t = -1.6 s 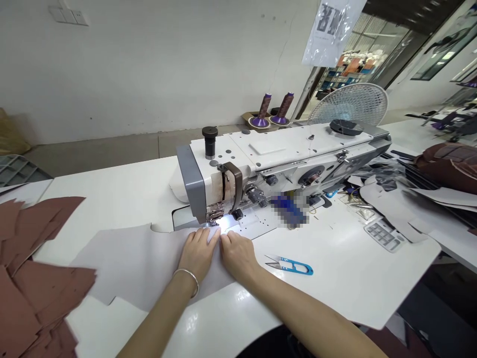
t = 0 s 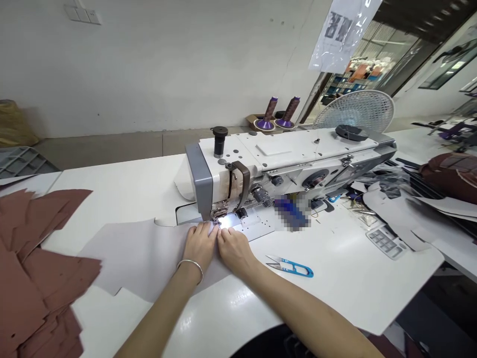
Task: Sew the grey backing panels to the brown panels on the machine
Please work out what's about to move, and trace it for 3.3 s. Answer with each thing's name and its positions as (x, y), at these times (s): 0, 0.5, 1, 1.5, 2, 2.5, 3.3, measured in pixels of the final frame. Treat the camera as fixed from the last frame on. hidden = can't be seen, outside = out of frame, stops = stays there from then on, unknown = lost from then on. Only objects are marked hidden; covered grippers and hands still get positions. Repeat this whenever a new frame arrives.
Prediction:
grey backing panel: (151, 257) (151, 256) (151, 255) (151, 251) (153, 243) (153, 218) (153, 203)

